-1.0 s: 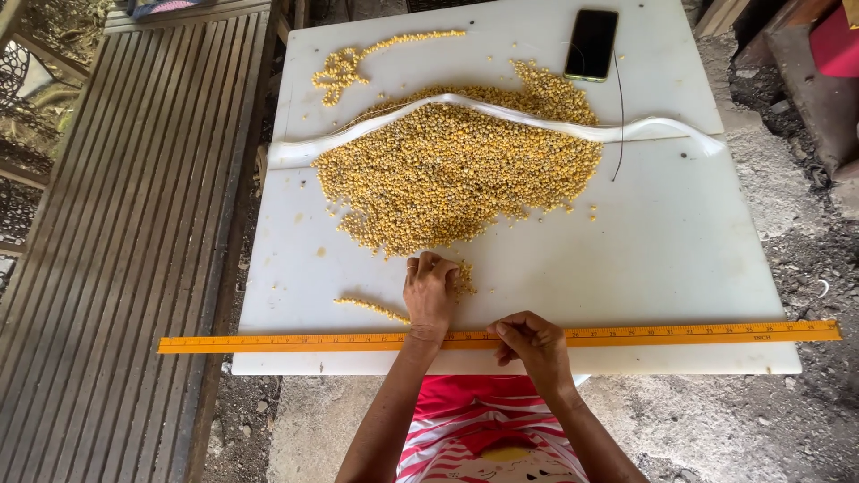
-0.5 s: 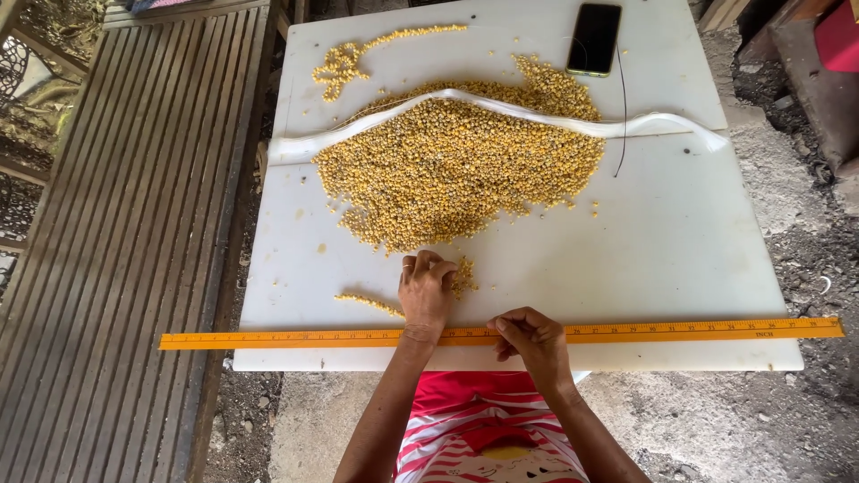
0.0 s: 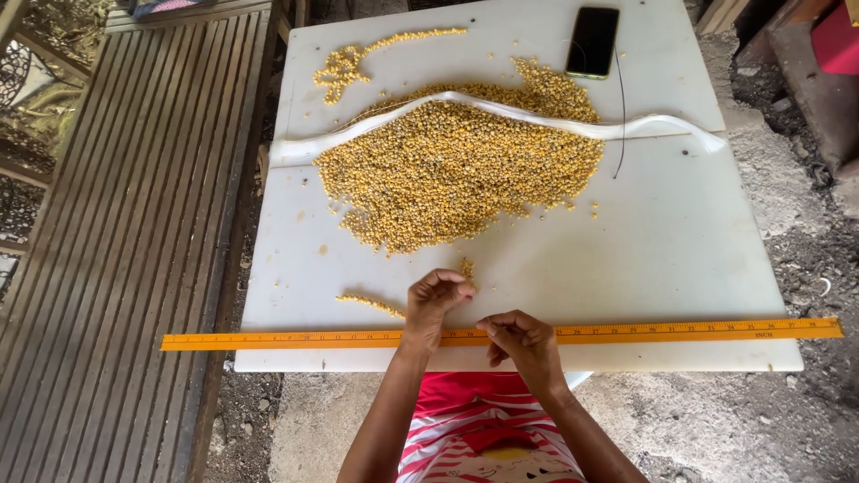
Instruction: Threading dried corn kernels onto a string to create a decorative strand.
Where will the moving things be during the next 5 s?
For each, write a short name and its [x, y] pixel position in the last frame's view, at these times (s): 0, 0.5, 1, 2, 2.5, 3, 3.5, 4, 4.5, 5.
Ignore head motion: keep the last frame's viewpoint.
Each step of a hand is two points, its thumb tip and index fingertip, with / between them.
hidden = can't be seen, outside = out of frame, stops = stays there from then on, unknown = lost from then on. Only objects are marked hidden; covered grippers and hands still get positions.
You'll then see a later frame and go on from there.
dried yellow corn kernel: hidden [471, 303] [474, 306] [477, 316] [501, 312] [501, 311] [478, 331] hidden hidden hidden
dried yellow corn kernel: hidden hidden hidden hidden hidden hidden [465, 298] [469, 305] [482, 311] [494, 306]
left hand: [465, 288]/[463, 278] [473, 312]/[472, 282] [473, 314]/[472, 284] [478, 320]/[472, 296] [453, 276]/[453, 277] [448, 273]/[451, 275] [458, 297]/[466, 294] [463, 297]/[473, 298] [454, 291]/[462, 284] [454, 296]/[454, 294]
right hand: [488, 328]/[482, 326] [488, 335]/[479, 331] [487, 332]/[480, 328] [486, 329]/[481, 327] [503, 321]/[499, 318] [501, 319]/[499, 318] [483, 334]/[477, 334] [486, 333]/[481, 335] [486, 321]/[481, 317] [494, 314]/[490, 311]

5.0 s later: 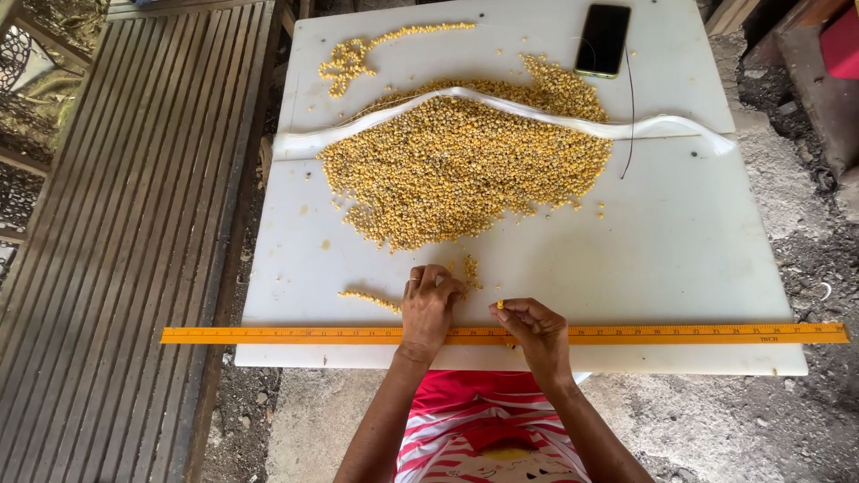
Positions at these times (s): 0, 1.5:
dried yellow corn kernel: [499, 305] [489, 322]
left hand: [458, 293]/[458, 292] [473, 303]/[473, 279]
right hand: [500, 313]/[496, 310] [490, 330]/[488, 332]

